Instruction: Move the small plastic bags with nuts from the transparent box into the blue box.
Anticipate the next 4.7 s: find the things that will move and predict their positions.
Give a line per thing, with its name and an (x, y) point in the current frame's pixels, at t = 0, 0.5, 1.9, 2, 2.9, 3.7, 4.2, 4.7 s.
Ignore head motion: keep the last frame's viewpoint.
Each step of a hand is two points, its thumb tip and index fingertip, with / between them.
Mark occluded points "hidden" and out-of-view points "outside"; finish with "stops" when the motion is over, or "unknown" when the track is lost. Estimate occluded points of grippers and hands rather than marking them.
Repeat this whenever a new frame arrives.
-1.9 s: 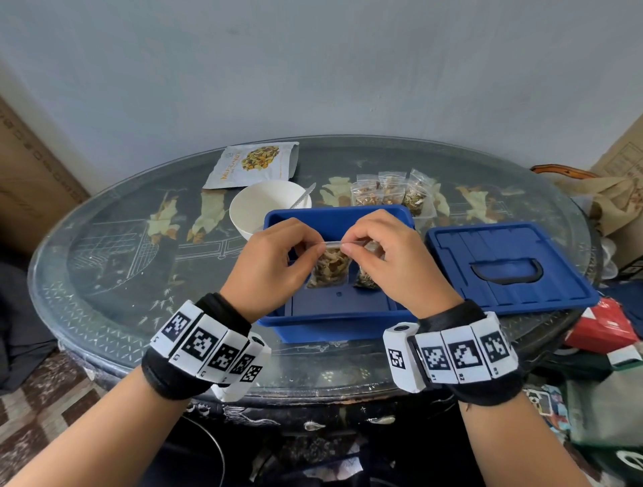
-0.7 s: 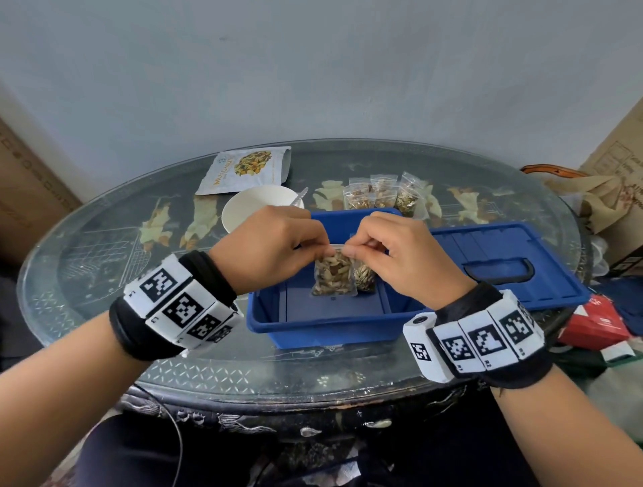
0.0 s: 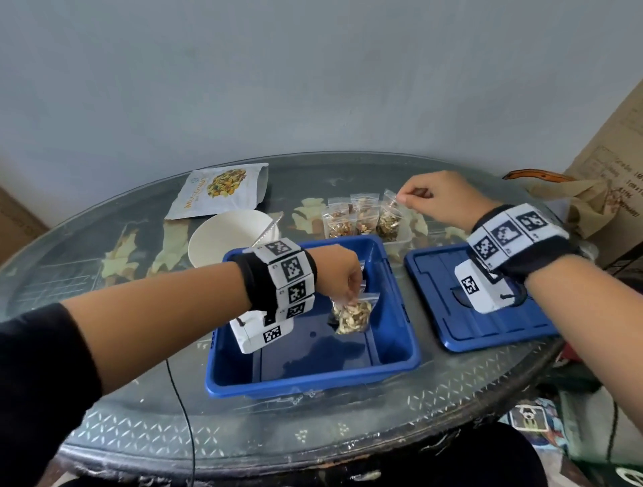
small clear bag of nuts: (390, 220) (389, 218) (289, 275) (288, 281) (294, 309) (289, 309) (289, 314) (306, 289)
left hand: (351, 299)/(351, 300) (352, 302)/(349, 299) (276, 240)/(278, 244) (275, 248)/(276, 252) (288, 281)/(289, 279) (291, 281)/(288, 279) (296, 280)/(293, 284) (306, 261)/(306, 260)
right hand: (401, 197)/(397, 201) (402, 215)/(409, 222) (314, 244)/(307, 238) (312, 253)/(306, 246) (311, 274)/(314, 281) (310, 270)/(311, 276) (300, 279)/(303, 279) (316, 262)/(312, 250)

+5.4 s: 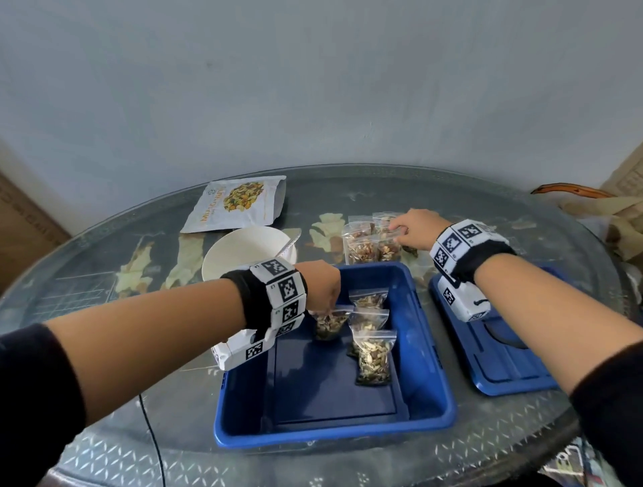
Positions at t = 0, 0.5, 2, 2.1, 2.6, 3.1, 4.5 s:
small clear bag of nuts: (330, 321) (328, 317) hidden hidden hidden hidden (333, 306)
small clear bag of nuts: hidden (407, 242) (303, 350) (305, 354) (306, 365) (304, 380) (312, 316)
left hand: (319, 302)/(322, 309) (330, 298)/(328, 290) (284, 315)/(290, 317) (288, 323)/(294, 321) (292, 331)/(298, 333) (292, 338)/(299, 339) (314, 282)/(315, 283)
right hand: (396, 234)/(389, 228) (400, 231)/(396, 235) (330, 311)/(321, 313) (331, 316)/(323, 317) (323, 331)/(317, 331) (315, 346)/(309, 347) (354, 269)/(341, 262)

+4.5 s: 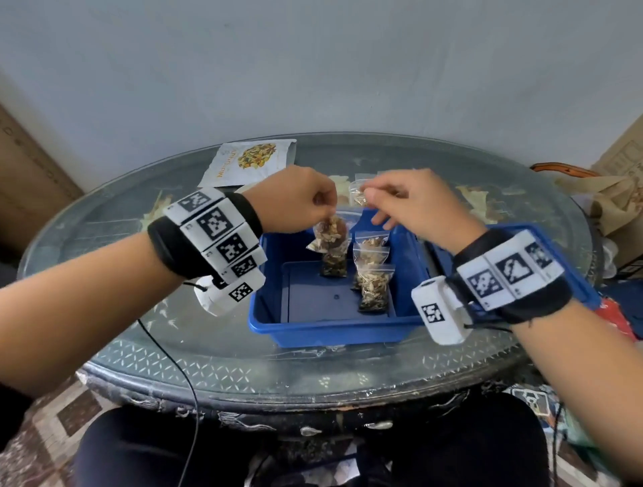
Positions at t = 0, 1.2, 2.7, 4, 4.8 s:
small clear bag of nuts: (331, 232) (333, 275) stops
small clear bag of nuts: hidden (389, 193) (323, 248) (319, 264) (326, 288)
left hand: (333, 203)/(333, 207) (333, 240)/(327, 245) (318, 216)/(327, 216) (308, 223)/(313, 226) (320, 249)/(326, 251)
right hand: (367, 191)/(355, 189) (383, 184)/(382, 186) (341, 216)/(339, 217) (335, 232)/(332, 229) (336, 249)/(329, 247)

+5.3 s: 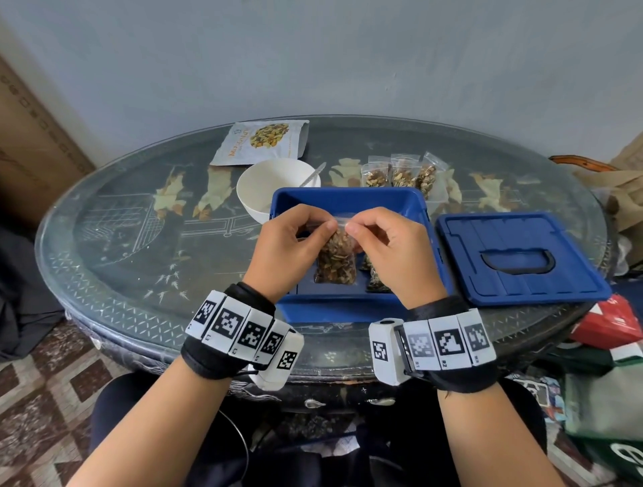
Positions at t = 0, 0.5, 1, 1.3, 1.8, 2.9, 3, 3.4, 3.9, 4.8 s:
small clear bag of nuts: (336, 255) (337, 260) (345, 254) (342, 246) (357, 231) (345, 275) stops
small clear bag of nuts: (428, 176) (428, 176) (428, 176) (428, 176) (428, 176) (431, 163) (435, 151) (435, 102) (371, 165) (333, 222)
left hand: (331, 222)/(336, 222) (338, 225)/(341, 226) (337, 231)/(333, 234) (335, 217)/(328, 223) (353, 211)/(352, 213) (353, 244)/(344, 245) (361, 236)/(354, 239) (368, 152)/(367, 148) (340, 161)/(345, 165) (317, 197)/(324, 203)
right hand: (351, 222)/(347, 223) (349, 227)/(345, 229) (351, 225)/(362, 231) (353, 220)/(368, 229) (392, 187)/(383, 180) (448, 158)/(441, 166) (450, 146)/(442, 154) (434, 93)/(428, 94) (369, 163)/(364, 162) (361, 205)/(354, 206)

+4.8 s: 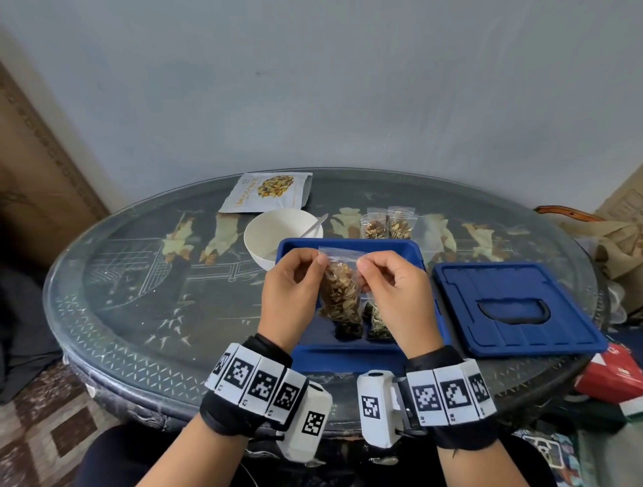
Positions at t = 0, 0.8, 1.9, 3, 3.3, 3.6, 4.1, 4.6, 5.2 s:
small clear bag of nuts: (340, 288) (340, 305) (339, 313) (313, 284) (312, 291) (312, 290) (314, 285) stops
small clear bag of nuts: (400, 227) (400, 227) (400, 227) (400, 227) (400, 227) (398, 228) (391, 181) (344, 245) (330, 288)
left hand: (322, 253)/(328, 259) (330, 271)/(333, 274) (340, 286)/(337, 289) (316, 265)/(318, 269) (316, 271)/(317, 273) (312, 265)/(308, 269) (321, 233)/(325, 223) (329, 215)/(332, 217) (316, 255)/(322, 264)
right hand: (361, 260)/(356, 260) (352, 277)/(348, 274) (341, 285)/(341, 286) (391, 196)/(389, 198) (404, 216)/(400, 209) (411, 217)/(409, 221) (400, 168)/(398, 169) (352, 220)/(346, 219) (348, 259)/(343, 260)

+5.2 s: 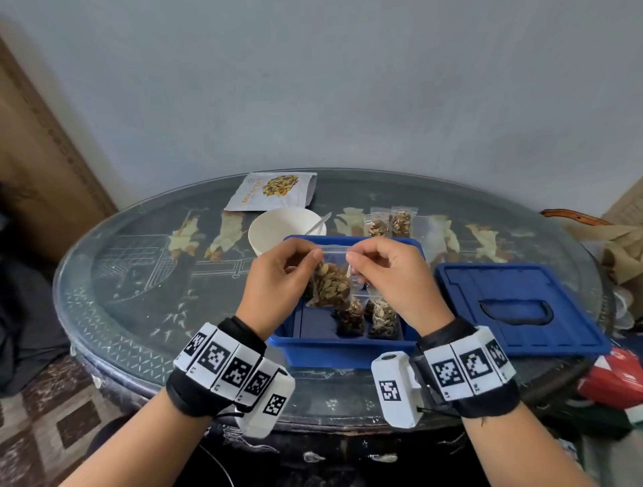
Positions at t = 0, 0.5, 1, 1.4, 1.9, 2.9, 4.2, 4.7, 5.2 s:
small clear bag of nuts: (331, 281) (328, 294) (332, 300) (337, 297) (327, 270) (315, 289) (315, 293) hidden hidden
small clear bag of nuts: (375, 227) (375, 227) (375, 227) (375, 227) (375, 228) (377, 230) (336, 251) (326, 280) (330, 285)
left hand: (318, 250)/(324, 258) (325, 266)/(327, 271) (330, 277)/(333, 278) (336, 270)/(340, 263) (326, 248)/(326, 251) (312, 265)/(310, 273) (331, 224)/(328, 233) (313, 252)/(319, 255) (319, 253)/(327, 256)
right hand: (349, 254)/(345, 255) (345, 272)/(340, 271) (339, 278)/(334, 277) (347, 274)/(358, 280) (363, 226)/(361, 225) (385, 222)/(385, 222) (356, 232)/(358, 219) (355, 253)/(348, 254) (356, 256)/(349, 259)

